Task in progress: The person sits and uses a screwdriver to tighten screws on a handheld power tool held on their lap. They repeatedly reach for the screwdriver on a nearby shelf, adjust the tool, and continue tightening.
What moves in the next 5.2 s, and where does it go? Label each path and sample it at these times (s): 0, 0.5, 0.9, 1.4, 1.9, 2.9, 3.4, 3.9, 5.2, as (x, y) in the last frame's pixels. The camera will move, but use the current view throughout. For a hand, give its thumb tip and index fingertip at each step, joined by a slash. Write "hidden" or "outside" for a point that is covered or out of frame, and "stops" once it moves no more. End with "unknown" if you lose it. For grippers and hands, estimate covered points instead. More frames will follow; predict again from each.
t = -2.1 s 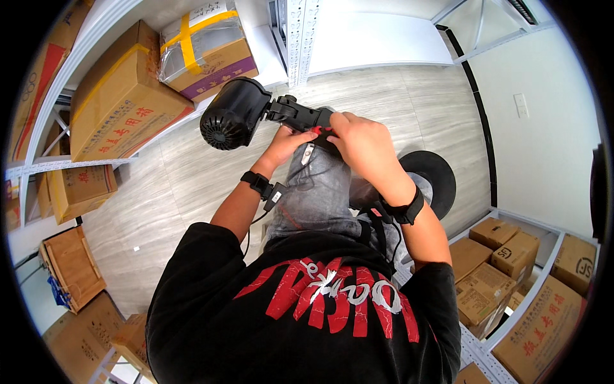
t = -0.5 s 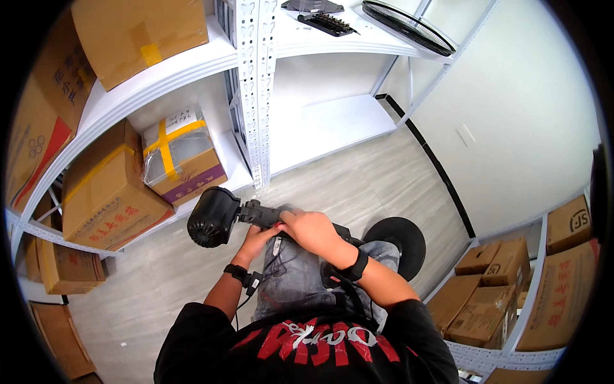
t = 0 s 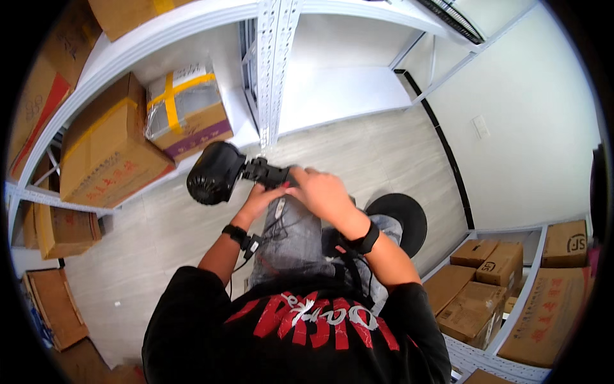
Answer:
black pedestal fan body with motor head: (286, 177) (286, 177) (289, 176) (281, 177) (286, 177) (311, 192) (307, 185) stops
red and black screwdriver: (287, 183) (286, 185) (287, 186) (284, 184) (287, 186) (408, 44) (400, 8) stops
right hand: (294, 188)/(297, 179) (296, 189)/(298, 183) (301, 191)/(299, 187) (297, 194)/(295, 187) (299, 191)/(300, 189) (421, 51)/(423, 47) (406, 11)/(409, 9) stops

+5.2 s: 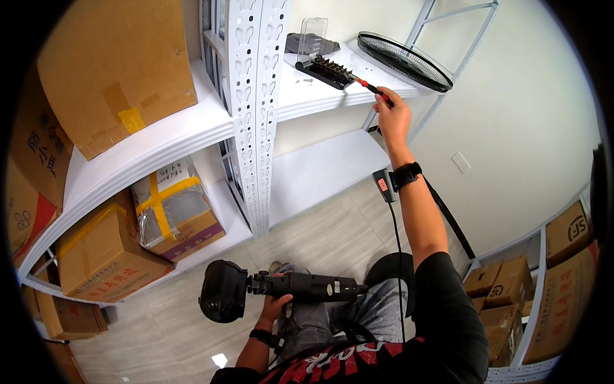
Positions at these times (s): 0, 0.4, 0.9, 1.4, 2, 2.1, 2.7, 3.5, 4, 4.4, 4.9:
red and black screwdriver: (371, 88) (394, 128) (360, 284) (343, 294) (353, 289) (354, 289) (349, 287) (340, 283) stops
left hand: (291, 296)/(284, 276) (290, 292)/(283, 273) (290, 292)/(283, 270) (293, 291)/(291, 279) (287, 284)/(284, 264) (287, 284)/(283, 263) (288, 286)/(285, 266) (282, 282)/(279, 259) (284, 281)/(284, 259) stops
right hand: (378, 96)/(379, 89) (411, 146)/(411, 134) (377, 293)/(376, 283) (355, 301)/(354, 292) (364, 296)/(363, 288) (364, 296)/(363, 288) (358, 294)/(357, 287) (349, 289)/(347, 282) stops

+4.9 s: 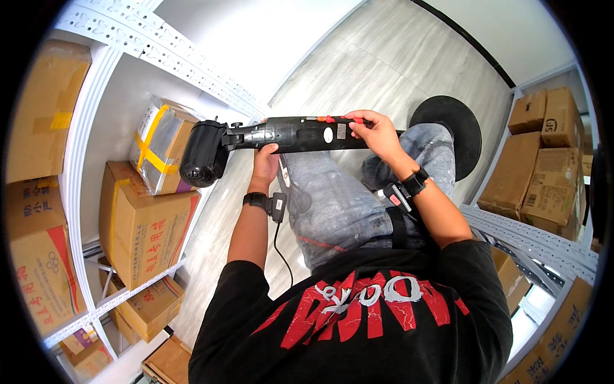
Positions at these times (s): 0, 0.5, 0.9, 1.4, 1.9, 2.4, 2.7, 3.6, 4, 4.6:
red and black screwdriver: (337, 119) (332, 122) (329, 122) (321, 120) (320, 117) (317, 119) stops
right hand: (350, 125)/(346, 117) (352, 132)/(343, 125) (348, 131)/(341, 123) (335, 125)/(328, 118) (327, 118)/(331, 114) (326, 125)/(327, 117) (324, 121)/(331, 113) (322, 120)/(328, 108) (317, 120)/(325, 109) (320, 123)/(321, 109)

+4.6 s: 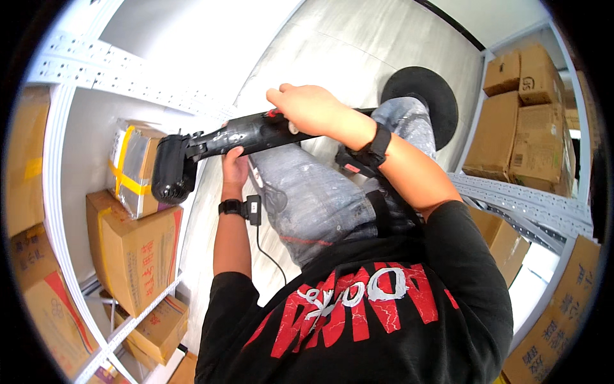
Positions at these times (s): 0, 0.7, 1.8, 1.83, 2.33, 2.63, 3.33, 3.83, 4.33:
right hand: (281, 117)/(279, 101) (285, 110)/(291, 94) (278, 110)/(290, 107) (276, 109)/(287, 106) (280, 111)/(282, 104) (279, 107)/(282, 100) (273, 110)/(270, 102) (270, 113)/(268, 102) (275, 113)/(275, 105)

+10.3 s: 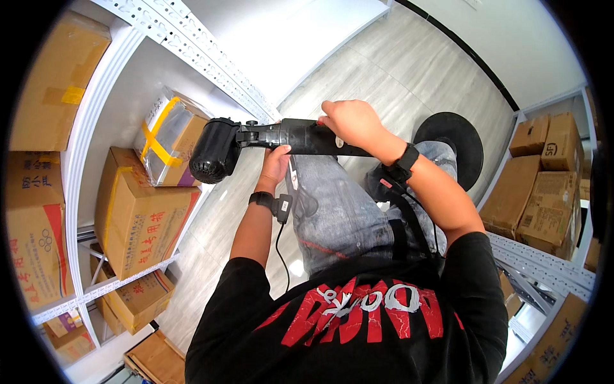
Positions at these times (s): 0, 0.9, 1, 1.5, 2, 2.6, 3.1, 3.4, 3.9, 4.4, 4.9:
red and black screwdriver: (320, 122) (319, 122) (323, 122) (321, 122) (322, 124) (331, 118) (328, 120) (332, 115) stops
left hand: (286, 146)/(287, 132) (286, 145)/(287, 133) (286, 145)/(287, 132) (286, 146)/(284, 129) (288, 146)/(287, 132) (296, 145)/(290, 126) (293, 135)/(288, 122) stops
right hand: (329, 121)/(335, 118) (325, 121)/(330, 117) (330, 125)/(333, 119) (327, 123)/(337, 121) (338, 130)/(334, 127) (335, 114)/(345, 111) (342, 124)/(343, 123) (336, 118)/(343, 113) (340, 116)/(340, 114) (338, 114)/(342, 109) (345, 117)/(343, 115)

